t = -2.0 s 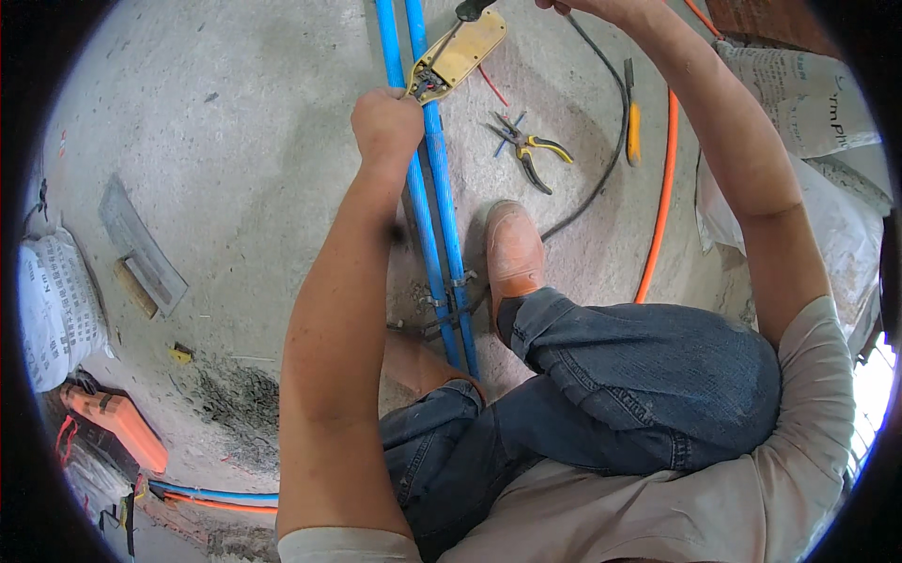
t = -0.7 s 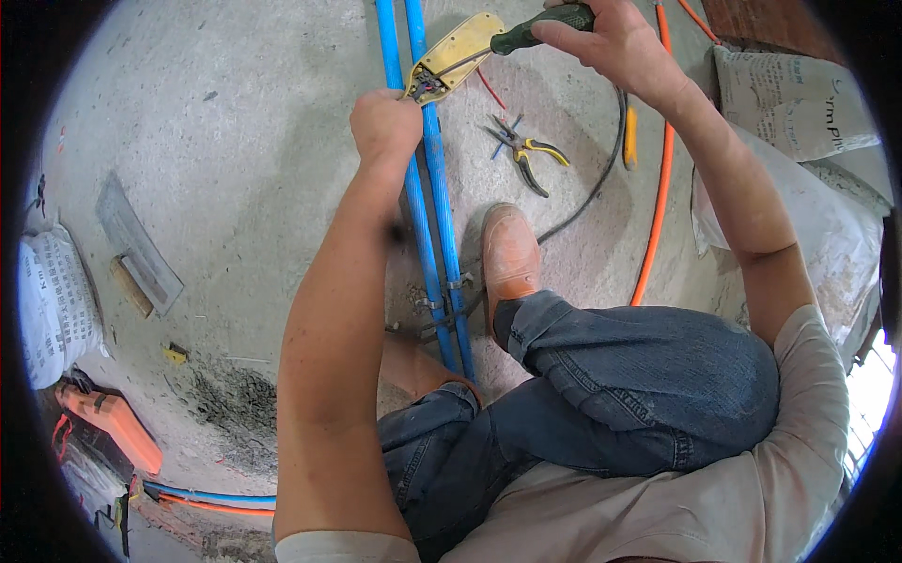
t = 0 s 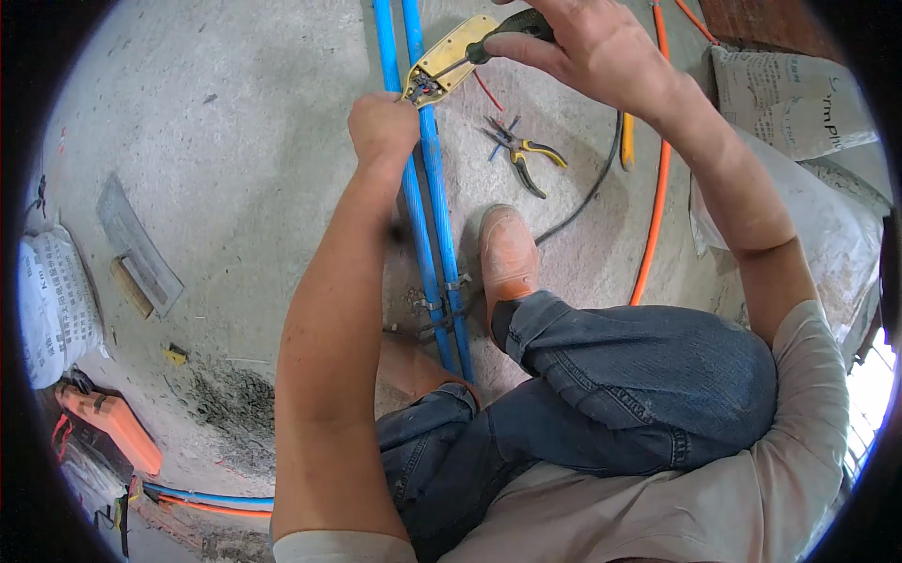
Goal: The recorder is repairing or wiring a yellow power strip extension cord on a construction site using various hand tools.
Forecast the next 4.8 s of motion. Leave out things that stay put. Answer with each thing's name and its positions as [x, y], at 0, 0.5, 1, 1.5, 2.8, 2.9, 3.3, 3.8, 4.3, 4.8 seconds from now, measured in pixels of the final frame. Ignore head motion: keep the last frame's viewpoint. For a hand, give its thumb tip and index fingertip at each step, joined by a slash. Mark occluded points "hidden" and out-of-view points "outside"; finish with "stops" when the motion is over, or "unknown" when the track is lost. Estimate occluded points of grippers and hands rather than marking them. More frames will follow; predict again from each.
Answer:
right hand: [514, 55]/[516, 13] [509, 54]/[512, 10] [514, 45]/[508, 5] [514, 53]/[510, 11] [502, 46]/[511, 12] [502, 58]/[507, 16] [503, 64]/[506, 17] [529, 59]/[541, 19] [522, 76]/[517, 36] [520, 61]/[522, 20]

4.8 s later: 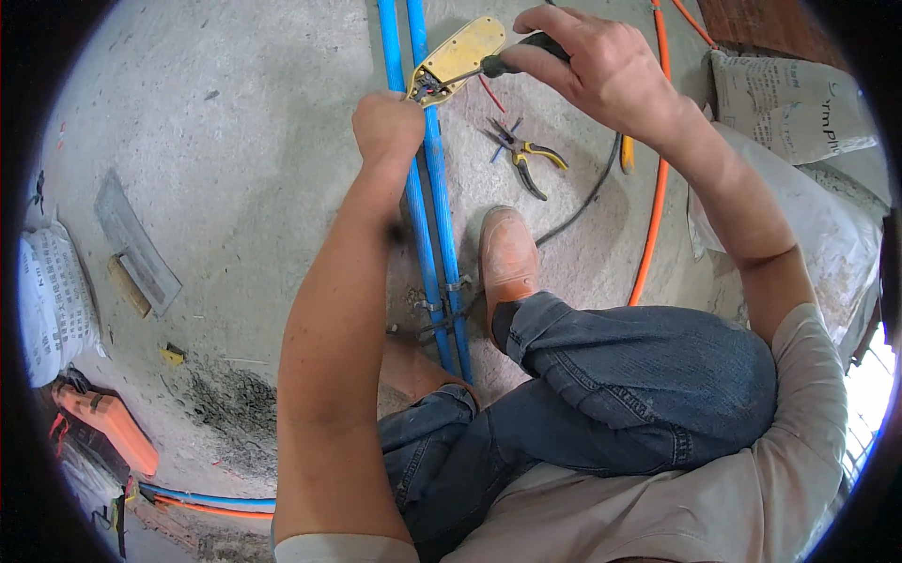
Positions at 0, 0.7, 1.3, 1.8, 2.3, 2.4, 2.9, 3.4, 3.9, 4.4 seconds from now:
right hand: [527, 64]/[530, 24] [526, 75]/[521, 29] [538, 74]/[526, 27] [530, 65]/[521, 34] [526, 96]/[519, 56] [521, 85]/[524, 51] [528, 92]/[534, 75] [524, 77]/[539, 57] [522, 79]/[535, 58] [524, 72]/[522, 52]

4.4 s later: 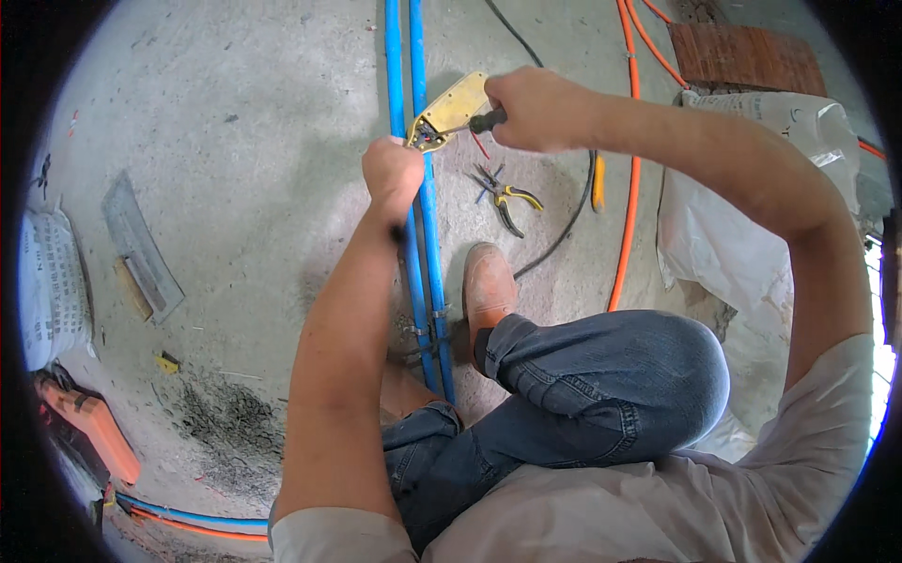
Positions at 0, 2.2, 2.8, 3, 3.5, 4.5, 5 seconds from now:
right hand: [510, 125]/[510, 106] [525, 133]/[515, 114] [521, 143]/[511, 131] [521, 148]/[510, 138] [508, 113]/[504, 99] [512, 111]/[503, 102] [505, 114]/[496, 103]

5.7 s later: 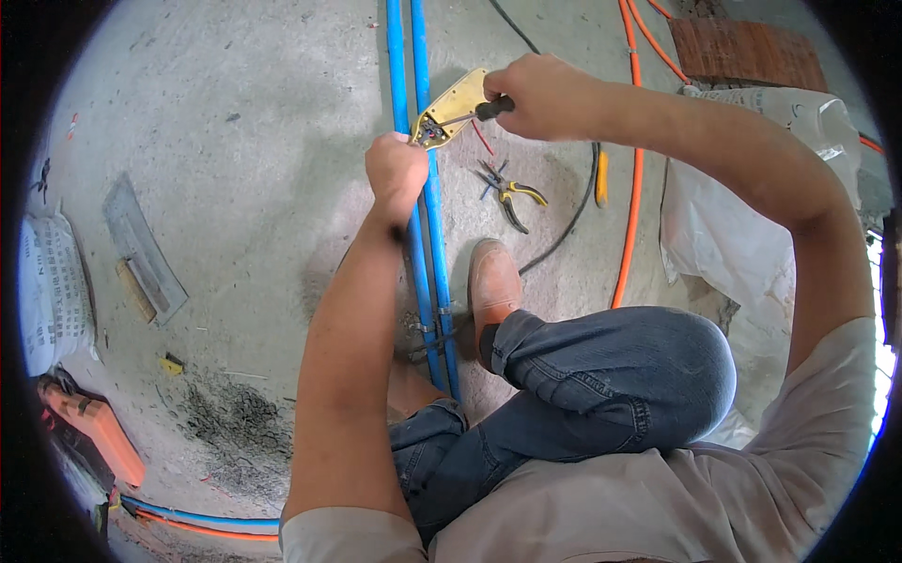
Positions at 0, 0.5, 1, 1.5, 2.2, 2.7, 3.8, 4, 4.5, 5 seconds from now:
right hand: [514, 116]/[499, 98] [507, 107]/[501, 97] [504, 113]/[500, 98] [512, 118]/[499, 109] [528, 126]/[518, 115] [523, 132]/[513, 125] [516, 124]/[505, 116] [517, 120]/[501, 114] [519, 132]/[508, 119] [510, 136]/[511, 126]

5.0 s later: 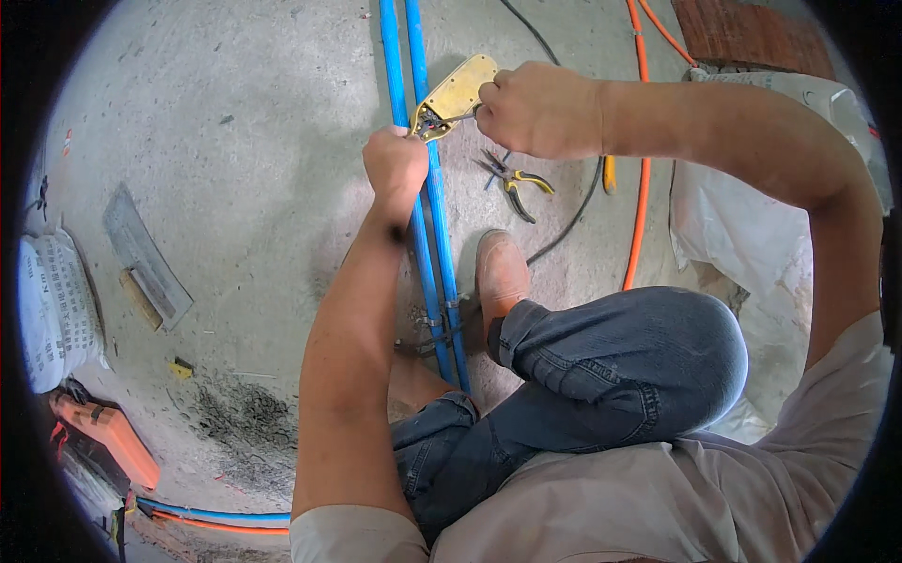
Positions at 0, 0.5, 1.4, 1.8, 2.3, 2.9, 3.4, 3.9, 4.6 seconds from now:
dark green-handled screwdriver: [475, 113] [458, 115] [488, 112] [479, 116] [476, 113] [498, 120] [498, 113] stops
right hand: [509, 127]/[510, 116] [509, 125]/[495, 120] [530, 120]/[519, 109] [520, 120]/[502, 109] [511, 115]/[495, 109] [529, 134]/[519, 120] [537, 121]/[509, 103] stops

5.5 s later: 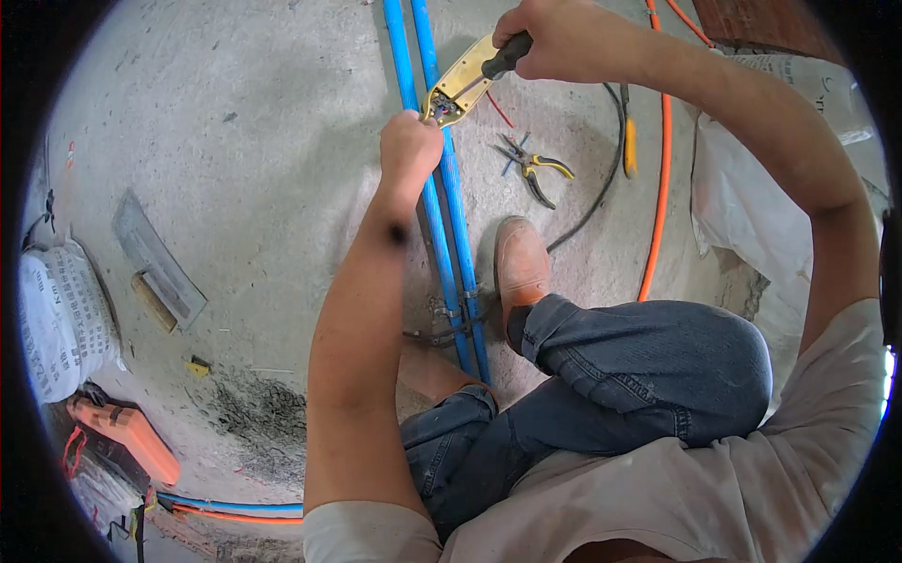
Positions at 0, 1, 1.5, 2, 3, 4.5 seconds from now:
dark green-handled screwdriver: [496, 65] [510, 92] [497, 89] [493, 82] [508, 103] [490, 87]
right hand: [530, 60]/[516, 49] [555, 93]/[544, 89] [543, 95]/[531, 89] [539, 92]/[519, 82] [547, 126]/[538, 115] [543, 89]/[514, 89]

